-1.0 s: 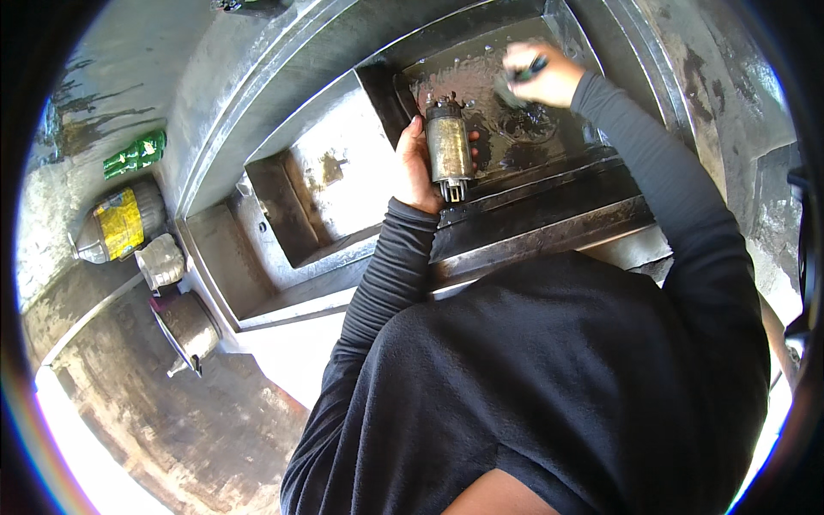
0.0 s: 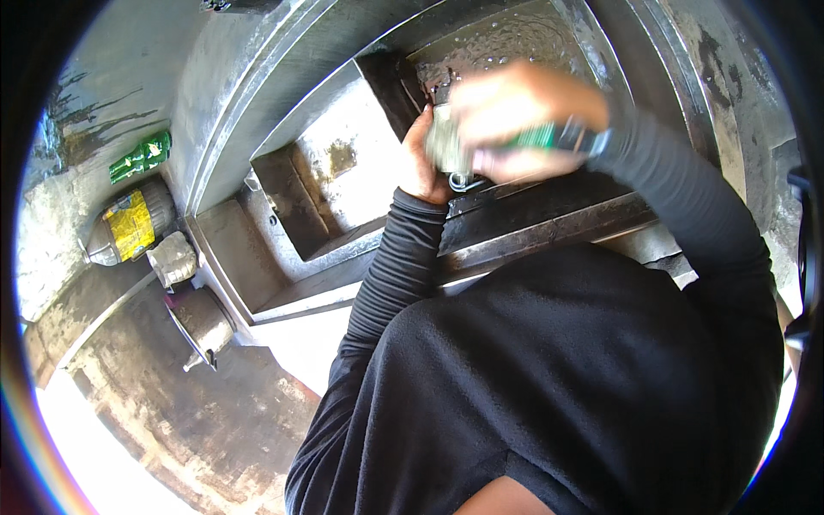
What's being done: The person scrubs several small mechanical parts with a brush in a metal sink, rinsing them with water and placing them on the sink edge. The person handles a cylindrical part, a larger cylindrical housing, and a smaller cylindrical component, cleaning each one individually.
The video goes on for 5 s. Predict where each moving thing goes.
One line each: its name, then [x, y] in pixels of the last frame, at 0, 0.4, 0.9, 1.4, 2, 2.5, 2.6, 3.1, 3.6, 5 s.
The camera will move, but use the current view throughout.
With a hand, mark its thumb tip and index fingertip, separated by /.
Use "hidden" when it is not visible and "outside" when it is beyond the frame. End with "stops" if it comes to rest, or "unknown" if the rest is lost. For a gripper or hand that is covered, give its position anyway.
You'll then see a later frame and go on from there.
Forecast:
cylindrical metal starter solenoid: [445, 139] [456, 144] [455, 134] [456, 128] [446, 115] [446, 114] [438, 113] [442, 110] [431, 92] [441, 101]
green and black handled brush: [515, 138] [512, 86] [512, 94] [527, 95] [530, 59] [519, 75] [509, 73] [528, 87] [550, 91] [546, 74]
left hand: [424, 106]/[462, 102] [432, 105]/[465, 108] [418, 100]/[459, 99] [414, 99]/[462, 103] [404, 103]/[447, 86] [404, 97]/[443, 85] [402, 94]/[440, 78] [403, 92]/[443, 76] [401, 79]/[424, 71] [465, 104]/[437, 83]
right hand: [489, 148]/[485, 133] [490, 104]/[495, 94] [500, 112]/[505, 97] [525, 102]/[511, 86] [488, 77]/[498, 64] [483, 87]/[497, 71] [471, 95]/[487, 75] [502, 111]/[493, 90] [551, 96]/[533, 74] [540, 86]/[529, 67]

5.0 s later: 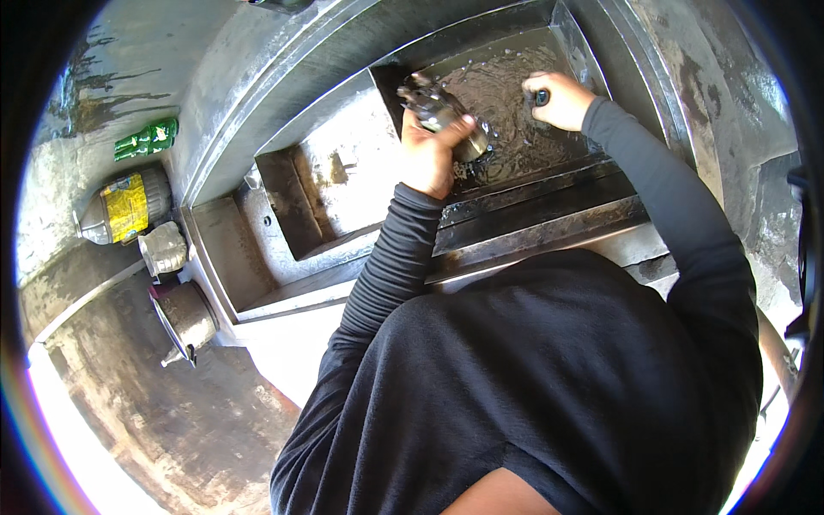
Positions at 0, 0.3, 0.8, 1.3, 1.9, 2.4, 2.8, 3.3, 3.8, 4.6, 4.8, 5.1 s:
cylindrical metal starter solenoid: [444, 115] [470, 128] [484, 132] [479, 135] [459, 131] [386, 102] [262, 40] [268, 24] stops
green and black handled brush: [539, 98] [546, 47] [520, 65] [505, 64] [586, 68] [572, 73] [565, 74] [563, 80] [559, 73] [533, 61] [513, 51] [624, 105]
left hand: [466, 119]/[443, 98] [488, 153]/[464, 110] [487, 153]/[469, 109] [479, 152]/[461, 113] [476, 134]/[457, 108] [384, 93]/[393, 92] [269, 26]/[262, 46] [246, 30]/[244, 25] [251, 39]/[249, 34] [248, 84]/[248, 71] [314, 120]/[299, 105] [337, 63]/[310, 44]
right hand: [534, 108]/[525, 91] [534, 45]/[535, 44] [512, 79]/[503, 58] [493, 69]/[502, 55] [565, 62]/[574, 62] [560, 73]/[572, 69] [553, 75]/[565, 66] [550, 80]/[556, 61] [548, 74]/[559, 64] [518, 72]/[521, 54] [510, 64]/[508, 46] [613, 118]/[629, 103]

